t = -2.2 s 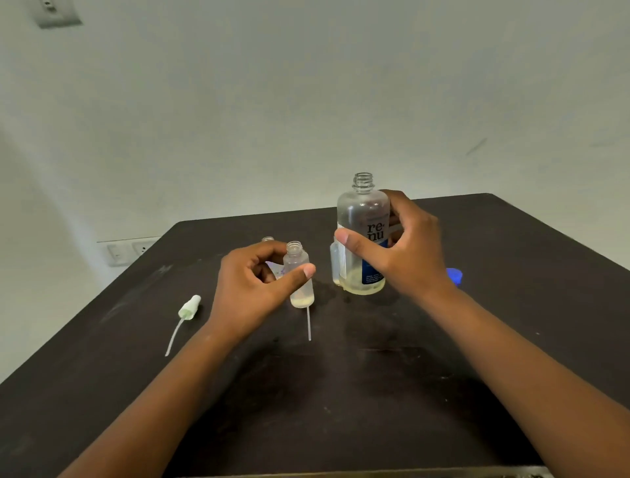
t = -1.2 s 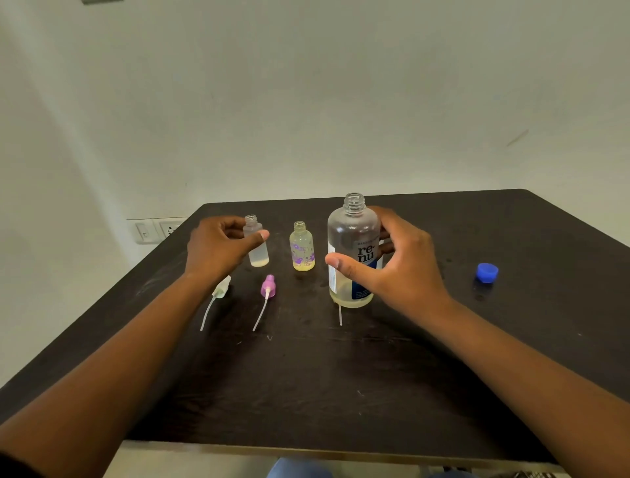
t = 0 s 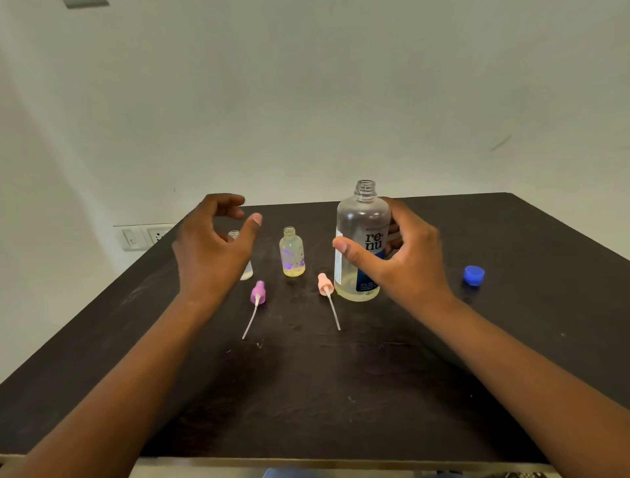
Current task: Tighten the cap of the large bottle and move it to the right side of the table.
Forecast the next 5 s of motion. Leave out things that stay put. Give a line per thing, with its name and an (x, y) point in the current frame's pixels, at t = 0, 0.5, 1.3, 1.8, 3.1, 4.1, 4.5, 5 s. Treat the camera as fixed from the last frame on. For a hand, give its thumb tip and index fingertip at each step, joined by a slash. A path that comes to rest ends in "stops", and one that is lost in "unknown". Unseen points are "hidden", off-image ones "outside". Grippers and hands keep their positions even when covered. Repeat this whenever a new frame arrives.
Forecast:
large clear Renu bottle: (361, 244) (421, 216) (439, 249) stops
blue bottle cap: (474, 276) (474, 276) (474, 276) (478, 274) (456, 194) (452, 194) stops
left hand: (255, 210)/(240, 198) (405, 241)/(395, 209) (455, 261)/(424, 216) (459, 265)/(426, 225) (454, 268)/(429, 235) stops
right hand: (341, 234)/(363, 209) (406, 187)/(426, 182) (483, 246)/(474, 232) (480, 283)/(460, 267) (441, 202)/(449, 189) (438, 198)/(451, 196) (433, 202)/(450, 197) (431, 201)/(449, 196)

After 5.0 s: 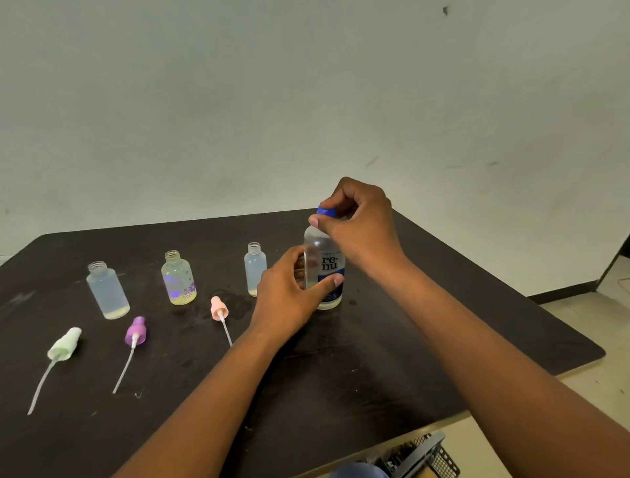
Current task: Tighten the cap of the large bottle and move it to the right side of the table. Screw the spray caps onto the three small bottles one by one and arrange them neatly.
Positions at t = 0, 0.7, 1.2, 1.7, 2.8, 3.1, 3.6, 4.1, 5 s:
large clear Renu bottle: (324, 262) (324, 259) (346, 202) (352, 192) (350, 199) stops
blue bottle cap: (326, 212) (325, 213) (352, 156) (354, 161) (353, 168) stops
pink spray cap with tube: (219, 310) (219, 310) (219, 310) (219, 310) (219, 310) (219, 310) (227, 288) (237, 263) (256, 204)
left hand: (339, 275)/(313, 246) (314, 279)/(296, 230) (339, 189)/(329, 164) (345, 154)/(341, 172) (280, 181)/(297, 183) (224, 263)/(237, 252) (185, 300)/(201, 284) (197, 288)/(203, 266) (261, 257)/(253, 242)
right hand: (311, 217)/(325, 212) (317, 267)/(331, 234) (337, 198)/(357, 183) (346, 191)/(362, 179) (297, 261)/(300, 256) (236, 310)/(236, 291) (208, 319)/(212, 315) (227, 269)/(233, 258) (254, 199)/(267, 198)

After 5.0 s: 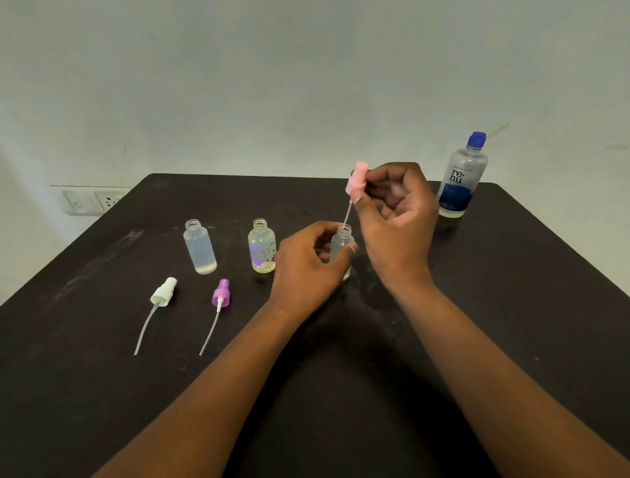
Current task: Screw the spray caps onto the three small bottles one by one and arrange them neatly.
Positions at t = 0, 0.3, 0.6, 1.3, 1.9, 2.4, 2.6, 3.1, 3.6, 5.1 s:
pink spray cap with tube: (356, 183) (349, 210) (346, 226) (346, 225) (345, 228) stops
right hand: (357, 179)/(373, 179) (350, 214)/(364, 188) (350, 230)/(352, 206) (336, 231)/(351, 205) (349, 219)/(348, 202) (348, 221)/(347, 201) (345, 223)/(349, 202) (347, 218)/(349, 202) (342, 228)/(347, 202) (344, 233)/(340, 206)

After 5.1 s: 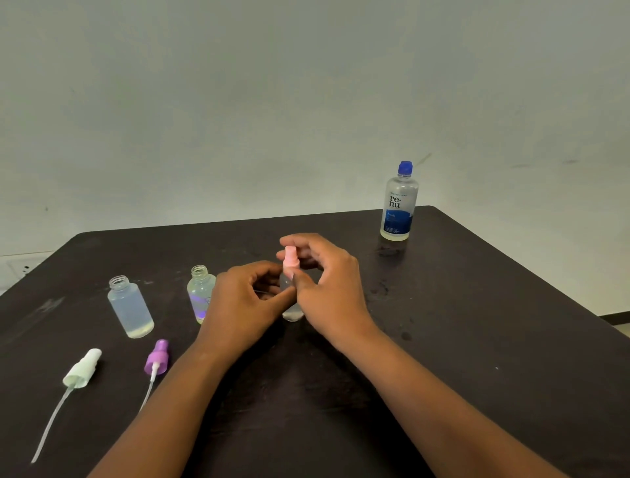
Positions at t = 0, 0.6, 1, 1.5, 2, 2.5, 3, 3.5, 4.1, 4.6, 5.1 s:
small bottle with purple pattern: (202, 295) (202, 295) (202, 295) (202, 295) (202, 295) (202, 295) (202, 295) (202, 295) (202, 293) (222, 304) (250, 316)
pink spray cap with tube: (291, 262) (288, 264) (290, 264) (286, 263) (285, 267) (284, 276) (284, 276) (284, 276) (284, 276) (284, 276) hidden
purple spray cap with tube: (156, 360) (156, 360) (156, 360) (156, 360) (156, 360) (157, 352) (200, 312) (251, 278) (279, 246) (289, 239) (268, 258)
left hand: (296, 284)/(295, 268) (295, 283)/(293, 269) (300, 284)/(294, 275) (299, 284)/(292, 274) (295, 290)/(280, 257) (171, 337)/(148, 347) (204, 320)/(193, 305) (253, 294)/(237, 265) (218, 286)/(189, 258) (234, 300)/(216, 269) (265, 316)/(249, 279)
right hand: (291, 268)/(282, 240) (289, 269)/(281, 242) (285, 267)/(287, 242) (283, 267)/(287, 247) (281, 262)/(288, 237) (247, 286)/(246, 279) (223, 308)/(227, 289) (248, 278)/(266, 268) (273, 247)/(297, 236) (283, 238)/(306, 227) (262, 261)/(279, 242)

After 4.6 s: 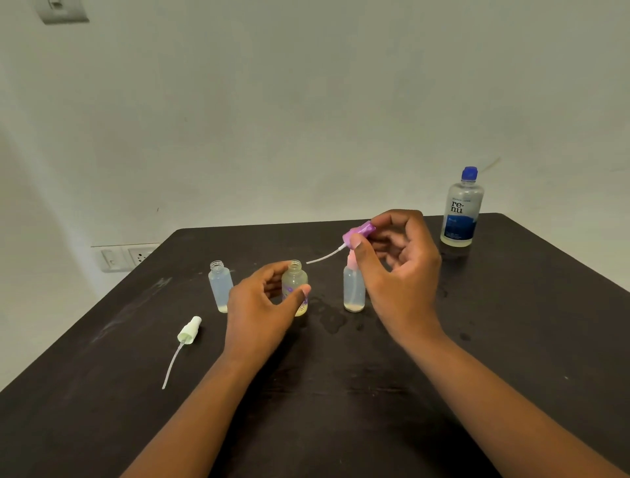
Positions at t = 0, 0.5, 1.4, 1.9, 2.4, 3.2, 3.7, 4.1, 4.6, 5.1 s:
small bottle with purple pattern: (295, 289) (319, 300) (327, 309) stops
purple spray cap with tube: (356, 235) (337, 251) (326, 276) (323, 280) stops
left hand: (305, 286)/(291, 260) (332, 302)/(319, 269) (334, 306)/(329, 277) (336, 307)/(326, 279) (336, 307)/(327, 280) (336, 309)/(326, 281) (336, 309)/(327, 282) (342, 308)/(337, 294) (339, 313)/(337, 289) (338, 313)/(338, 290)
right hand: (353, 233)/(372, 224) (333, 252)/(348, 236) (317, 282)/(326, 267) (321, 282)/(324, 268) (318, 286)/(327, 267) (316, 285)/(329, 272) (319, 286)/(329, 271) (328, 293)/(332, 270) (322, 295)/(332, 271) (320, 291)/(331, 271)

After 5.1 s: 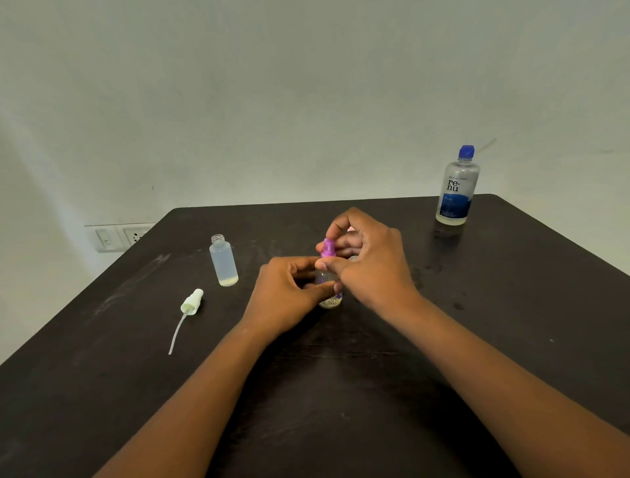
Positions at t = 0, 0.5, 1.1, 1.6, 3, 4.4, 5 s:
small plain translucent bottle: (223, 261) (223, 261) (223, 261) (223, 261) (222, 258) (294, 279) (298, 284)
white spray cap with tube: (192, 303) (192, 303) (192, 303) (198, 301) (323, 231) (301, 240) (294, 251)
left hand: (339, 284)/(338, 262) (333, 279)/(334, 250) (226, 285)/(215, 270) (199, 300)/(199, 293) (237, 253)/(219, 245) (308, 279)/(299, 251) (310, 284)/(306, 257)
right hand: (322, 262)/(332, 242) (315, 254)/(324, 233) (320, 240)/(328, 223) (322, 244)/(326, 230) (321, 233)/(338, 216) (310, 244)/(319, 224) (298, 256)/(313, 233)

